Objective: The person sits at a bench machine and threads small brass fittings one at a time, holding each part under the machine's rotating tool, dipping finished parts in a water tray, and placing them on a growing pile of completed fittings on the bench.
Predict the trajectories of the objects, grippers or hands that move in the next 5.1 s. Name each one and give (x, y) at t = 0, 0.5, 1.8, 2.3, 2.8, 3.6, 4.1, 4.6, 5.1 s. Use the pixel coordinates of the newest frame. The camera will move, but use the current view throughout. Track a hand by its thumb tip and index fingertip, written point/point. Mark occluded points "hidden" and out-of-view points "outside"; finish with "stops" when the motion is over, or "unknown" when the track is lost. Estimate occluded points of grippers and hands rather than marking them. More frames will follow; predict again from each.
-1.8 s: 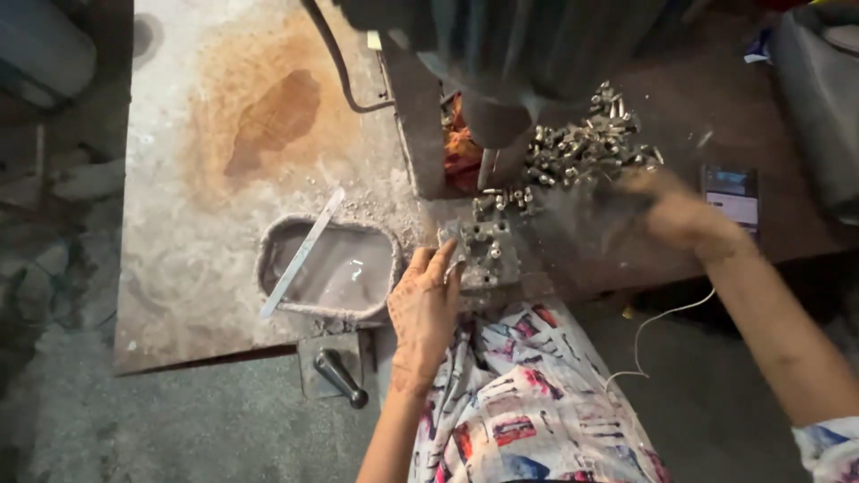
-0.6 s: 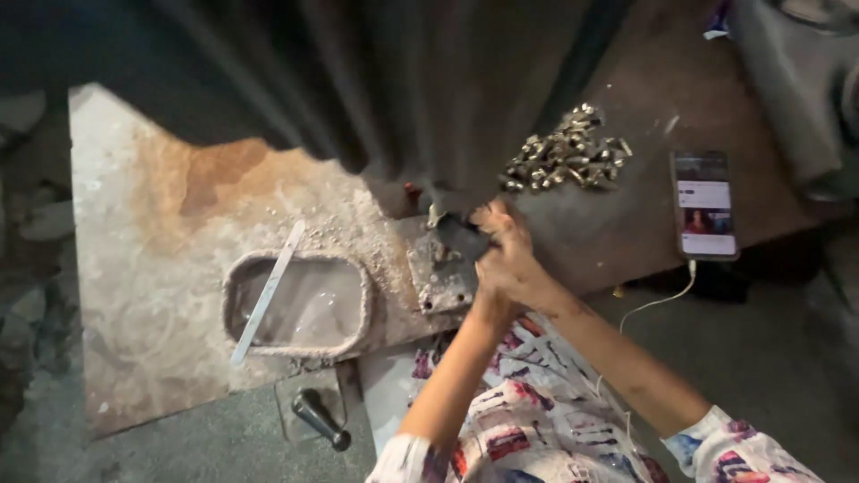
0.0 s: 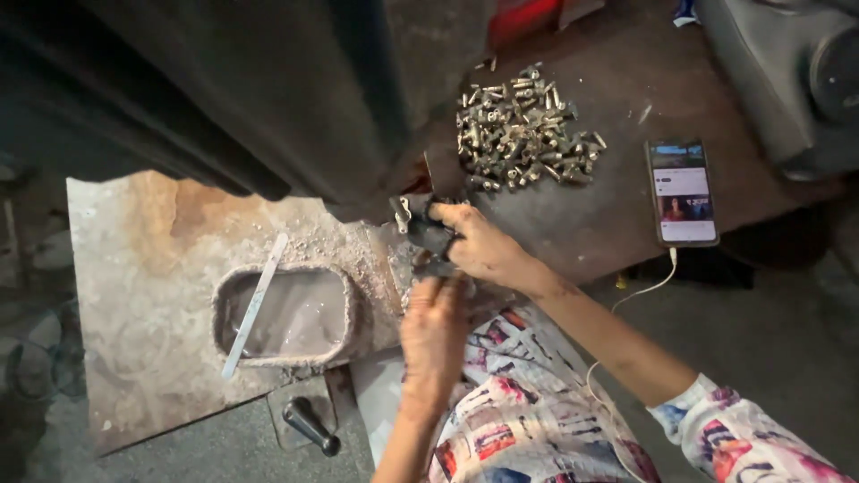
black handheld part holder: (427, 225) (420, 220) (425, 246) (441, 234) (433, 233) (426, 238) (428, 242) (470, 253) (505, 222)
small brass fitting: (403, 213) (400, 208) (406, 228) (421, 217) (413, 216) (406, 221) (406, 226) (446, 243) hidden
small brass fitting: hidden hidden hidden (418, 323) (407, 283) (380, 305) (362, 286) (390, 262) (391, 307)
left hand: (467, 296)/(470, 271) (552, 184)/(556, 173) (331, 350)/(334, 341) (419, 339)/(412, 328) (407, 301)/(401, 286) (389, 318)/(371, 294) (370, 298)/(347, 272) (393, 281)/(391, 253) (397, 312)/(389, 290)
right hand: (454, 243)/(429, 217) (446, 238)/(426, 208) (415, 251)/(397, 237) (453, 257)/(437, 235) (434, 247)/(413, 229) (438, 265)/(427, 241) (417, 250)/(400, 234) (488, 273)/(479, 254) (519, 234)/(499, 203)

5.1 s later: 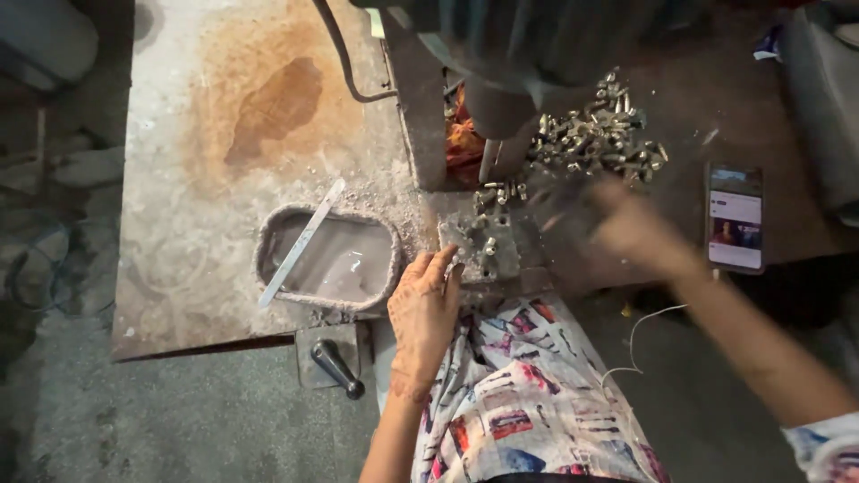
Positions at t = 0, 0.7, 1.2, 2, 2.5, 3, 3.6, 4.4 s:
black handheld part holder: (570, 208) (492, 216) (491, 210) (468, 221) (482, 197) (502, 209) (512, 202) (502, 201)
small brass fitting: (451, 264) (478, 190) (480, 184) (449, 201) (463, 175) (477, 193) (497, 181) (486, 184)
left hand: (456, 270)/(452, 248) (478, 209)/(470, 184) (476, 207)/(468, 181) (576, 225)/(571, 208) (502, 271)/(514, 252) (556, 296)/(553, 290) (373, 297)/(373, 292) (467, 297)/(460, 284)
right hand: (581, 223)/(569, 189) (493, 228)/(487, 204) (494, 220)/(485, 200) (486, 245)/(483, 209) (505, 225)/(490, 193) (517, 218)/(508, 183) (506, 205)/(494, 191) (507, 227)/(491, 196)

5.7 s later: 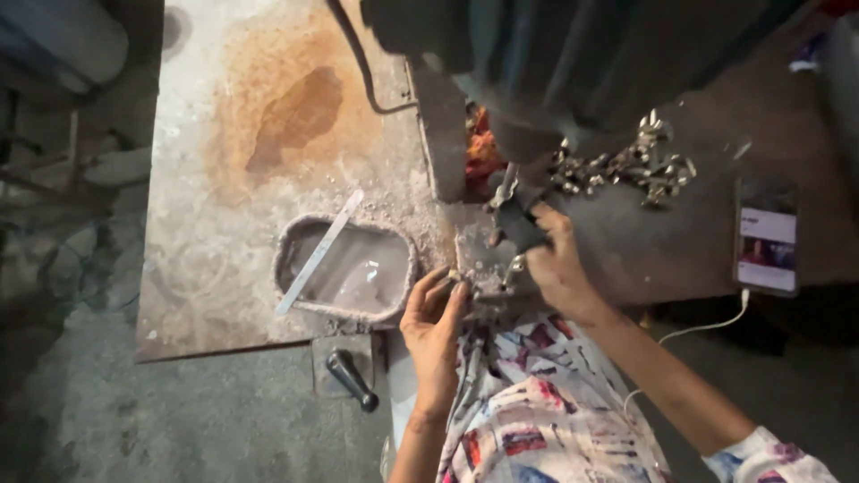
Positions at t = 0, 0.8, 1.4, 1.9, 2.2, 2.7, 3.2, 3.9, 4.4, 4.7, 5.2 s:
black handheld part holder: (515, 217) (527, 240) (639, 174) (522, 227) (518, 223) (512, 218) (497, 216) (504, 210) (502, 210) (494, 213) (520, 219)
small brass fitting: (501, 195) (505, 225) hidden hidden hidden hidden hidden hidden hidden hidden hidden
small brass fitting: (456, 276) (463, 276) (468, 276) (503, 205) (507, 198) (504, 192) (476, 198) (489, 188) (485, 190) (477, 196) (507, 187)
left hand: (461, 291)/(447, 268) (477, 251)/(487, 222) (476, 285)/(470, 263) (505, 233)/(492, 204) (505, 228)/(494, 196) (479, 226)/(473, 194) (653, 207)/(677, 179) (549, 270)/(549, 255) (599, 194)/(605, 181) (607, 201)/(620, 183) (391, 321)/(386, 301)
right hand: (518, 230)/(494, 205) (524, 236)/(510, 212) (599, 223)/(589, 189) (515, 241)/(504, 219) (524, 241)/(514, 214) (511, 226)/(499, 217) (511, 241)/(509, 201) (523, 235)/(503, 201) (520, 231)/(506, 192) (515, 234)/(499, 199) (517, 226)/(514, 217)

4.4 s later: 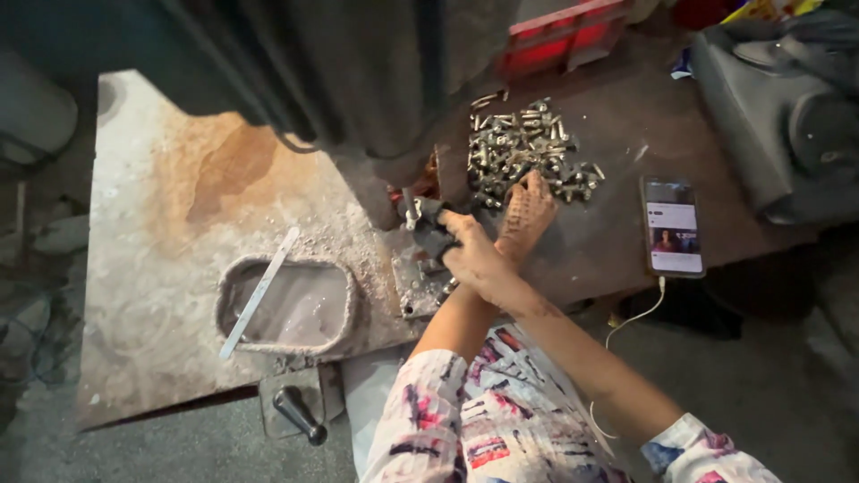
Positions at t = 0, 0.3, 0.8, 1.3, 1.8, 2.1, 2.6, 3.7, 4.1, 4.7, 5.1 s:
black handheld part holder: (429, 229) (429, 234) (447, 236) (442, 235) (421, 237) (432, 233) (432, 236) (454, 261) (482, 315) (453, 278) (442, 242)
small brass fitting: (411, 213) (410, 220) (432, 208) (426, 218) (403, 221) (415, 216) (412, 220) (429, 246) hidden hidden hidden
small brass fitting: hidden hidden hidden hidden (374, 317) (412, 311) (408, 262) (403, 267) (401, 269) (404, 276) (415, 218)
left hand: (532, 206)/(535, 193) (538, 212)/(547, 194) (330, 345)/(323, 327) (327, 343)/(329, 326) (365, 333)/(363, 321) (415, 328)/(406, 316) (419, 288)/(412, 259) (402, 278)/(402, 244) (403, 290)/(394, 264) (419, 307)/(406, 284) (405, 241)/(395, 215)
right hand: (448, 247)/(431, 213) (449, 251)/(432, 220) (446, 243)/(442, 235) (440, 250)/(428, 242) (427, 260)/(421, 222) (434, 251)/(419, 226) (432, 248)/(409, 220) (454, 269)/(440, 254) (537, 329)/(501, 323) (487, 298)/(467, 271) (442, 246)/(432, 226)

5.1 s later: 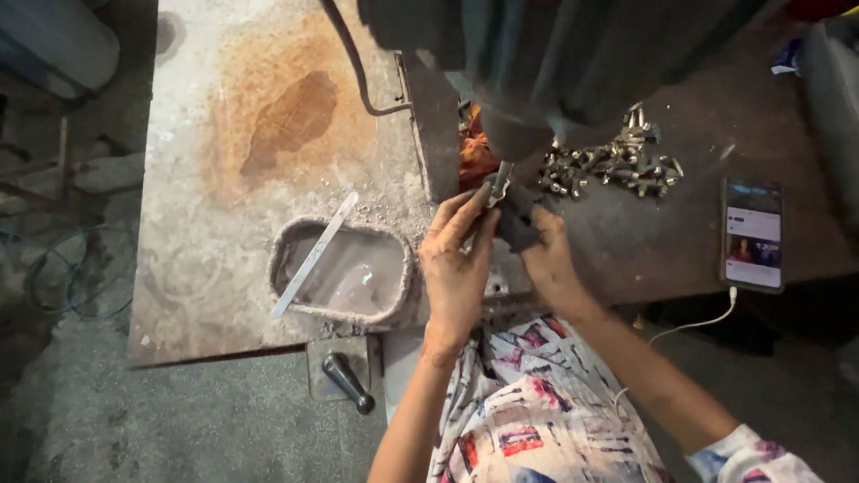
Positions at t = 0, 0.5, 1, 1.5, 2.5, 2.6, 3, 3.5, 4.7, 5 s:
black handheld part holder: (514, 219) (496, 219) (500, 206) (505, 187) (501, 184) (498, 186) (521, 201) (520, 209) (509, 210) (505, 209)
small brass fitting: (497, 190) (474, 200) (474, 200) (479, 181) (477, 182) (474, 184) (499, 173) (505, 190) (491, 190) (488, 190)
left hand: (492, 214)/(487, 184) (569, 256)/(573, 235) (554, 295)/(555, 284) (500, 292)/(518, 259) (525, 216)/(526, 206) (531, 218)/(533, 203) (482, 310)/(493, 288) (380, 302)/(383, 295) (477, 279)/(472, 264) (466, 263)/(472, 230)
right hand: (513, 224)/(504, 201) (530, 242)/(524, 203) (499, 218)/(485, 194) (522, 203)/(508, 171) (508, 198)/(484, 189) (512, 194)/(491, 178) (533, 218)/(530, 188) (508, 214)/(498, 194) (500, 216)/(487, 192) (494, 212)/(482, 199)

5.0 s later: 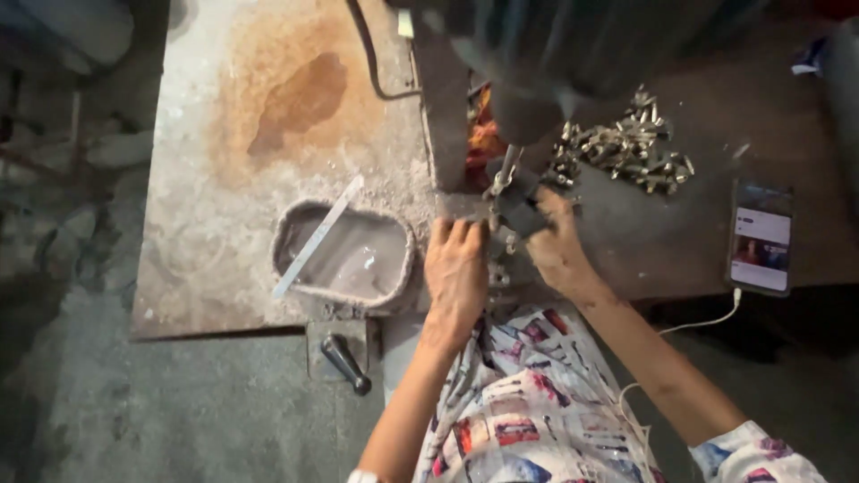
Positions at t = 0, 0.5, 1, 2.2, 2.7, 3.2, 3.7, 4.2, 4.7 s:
black handheld part holder: (517, 201) (525, 204) (528, 207) (526, 244) (522, 207) (518, 198) (512, 187) (518, 211) (531, 200)
small brass fitting: (473, 250) (461, 263) hidden (498, 234) (494, 197) (492, 190) (489, 181) (503, 185) (516, 180)
left hand: (475, 253)/(482, 221) (467, 275)/(451, 254) (480, 224)/(456, 198) (509, 251)/(497, 228) (530, 286)/(537, 248) (551, 285)/(547, 262) (549, 226)/(549, 210) (507, 320)/(528, 302) (381, 289)/(384, 285)
right hand: (505, 204)/(495, 190) (510, 204)/(501, 179) (513, 210)/(504, 181) (541, 266)/(521, 230) (533, 223)/(519, 223) (543, 206)/(524, 191) (518, 203)/(500, 179) (534, 228)/(534, 193) (514, 207)/(507, 193)

